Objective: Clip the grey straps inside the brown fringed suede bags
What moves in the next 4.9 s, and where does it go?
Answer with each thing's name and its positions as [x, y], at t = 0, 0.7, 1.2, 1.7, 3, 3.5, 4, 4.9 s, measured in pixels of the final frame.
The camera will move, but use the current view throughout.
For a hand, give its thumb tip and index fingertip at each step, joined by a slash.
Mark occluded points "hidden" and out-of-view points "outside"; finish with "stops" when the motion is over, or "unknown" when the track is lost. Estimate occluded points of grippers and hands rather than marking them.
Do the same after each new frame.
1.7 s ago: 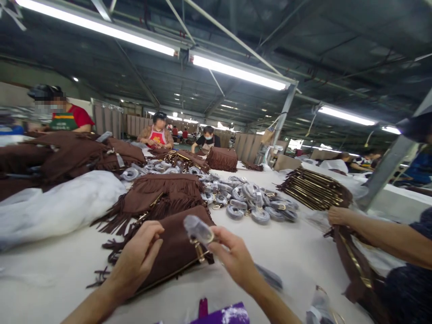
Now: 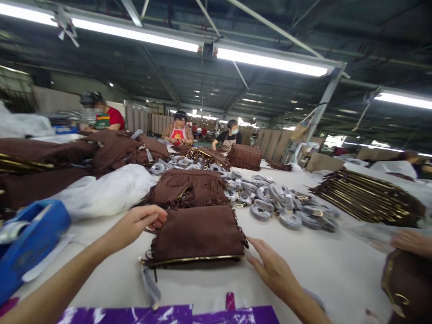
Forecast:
brown fringed suede bag: [196, 234] [197, 232] [204, 234] [189, 231] [214, 209] [295, 235] [281, 218] [281, 218]
brown fringed suede bag: [189, 187] [189, 187] [189, 187] [189, 187] [189, 187] [189, 187] [198, 191] [200, 206]
left hand: [161, 216]/[165, 222] [157, 255]/[150, 263] [172, 247]/[164, 252] [154, 224]/[157, 228] [216, 189]/[215, 191] [255, 232]/[261, 226] [181, 200]/[187, 192] [165, 185]/[173, 190]
right hand: [252, 252]/[244, 239] [155, 291]/[160, 267] [185, 262]/[178, 257] [264, 256]/[255, 252] [266, 240]/[244, 232] [313, 232]/[300, 236] [226, 192]/[222, 190] unknown

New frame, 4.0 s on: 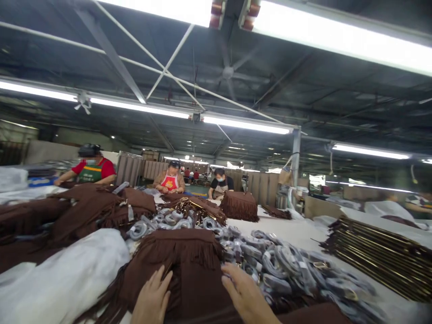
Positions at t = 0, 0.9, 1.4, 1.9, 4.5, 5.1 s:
brown fringed suede bag: [188, 274] [189, 305] [199, 319] [207, 317] outside outside
left hand: [163, 290]/[172, 273] [142, 266]/[153, 272] [181, 272]/[175, 272] [170, 296]/[183, 264] outside outside

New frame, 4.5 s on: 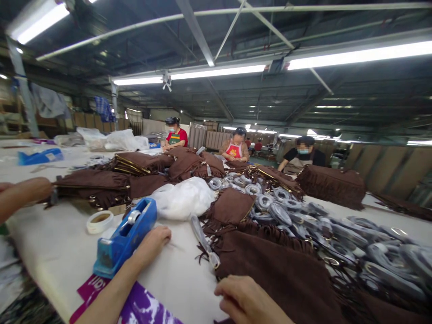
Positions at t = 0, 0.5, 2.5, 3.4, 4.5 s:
brown fringed suede bag: [277, 274] [277, 274] [285, 274] [293, 272] [286, 267]
left hand: [168, 239]/[168, 245] [167, 236]/[168, 242] [235, 265]/[238, 272] [239, 241]/[240, 243] [238, 245]/[239, 246]
right hand: [226, 307]/[214, 304] [183, 237]/[183, 239] outside [255, 276]/[252, 280] [249, 270]/[243, 266]

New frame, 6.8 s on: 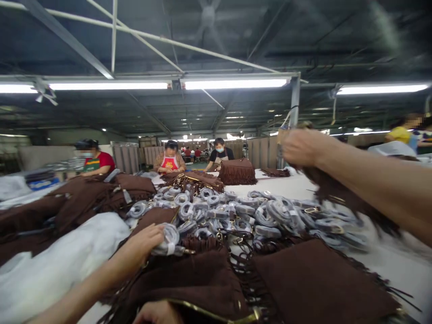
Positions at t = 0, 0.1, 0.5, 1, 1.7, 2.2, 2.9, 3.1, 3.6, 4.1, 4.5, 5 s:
brown fringed suede bag: hidden [193, 292] [191, 300] [188, 302] [195, 307] [197, 310] [194, 317] [193, 318] [191, 318] [186, 315] [186, 312] [184, 311]
coiled grey strap: [167, 239] [152, 261] [140, 272] [111, 280] [115, 292] [118, 296] [105, 317] [102, 317] [101, 319] [100, 317] [101, 320] [107, 311]
left hand: [148, 249]/[167, 245] [121, 286]/[148, 277] [125, 312]/[155, 297] [120, 283]/[130, 272] [119, 314]/[134, 303] [118, 323]/[136, 315] [135, 305]/[133, 320] [132, 306]/[134, 313] [127, 302]/[129, 312] [124, 308]/[128, 319] [125, 309]/[130, 320] [120, 305]/[128, 310]

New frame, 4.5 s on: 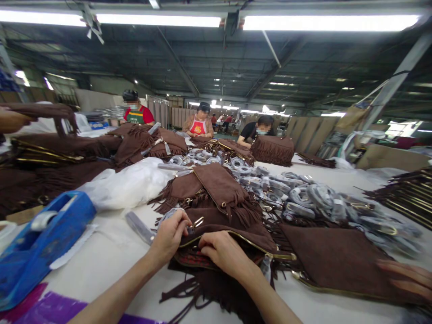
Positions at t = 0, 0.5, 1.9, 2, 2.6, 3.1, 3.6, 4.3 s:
brown fringed suede bag: [229, 237] [228, 235] [234, 236] [234, 237] [233, 238] [219, 241] [216, 240] [222, 235]
coiled grey strap: [172, 221] [175, 218] [170, 222] [169, 222] [170, 222] [173, 224] [171, 223] [216, 259]
left hand: [187, 221]/[190, 228] [184, 218]/[188, 222] [197, 233]/[190, 233] [197, 233]/[190, 234] [194, 235]/[189, 238] [159, 243]/[171, 236] [159, 240]/[169, 231] [208, 250]/[209, 256]
right hand: [207, 249]/[199, 253] [206, 254]/[204, 257] [195, 231]/[196, 234] [195, 233]/[196, 235] [199, 237]/[195, 243] [220, 221]/[214, 228] [232, 253]/[231, 242] [231, 228]/[231, 230]

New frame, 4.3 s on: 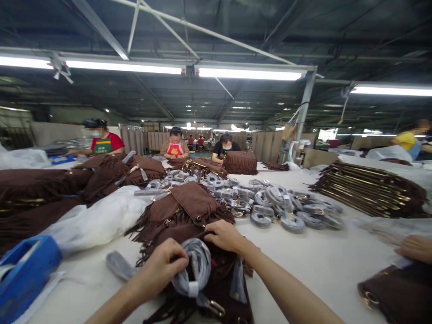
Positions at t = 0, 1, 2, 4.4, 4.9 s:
brown fringed suede bag: [199, 248] [200, 250] [196, 255] hidden [276, 226]
brown fringed suede bag: [196, 202] [196, 202] [196, 202] [194, 206] [197, 224]
right hand: [206, 239]/[207, 241] [201, 240]/[200, 244] [243, 229]/[237, 236] unknown

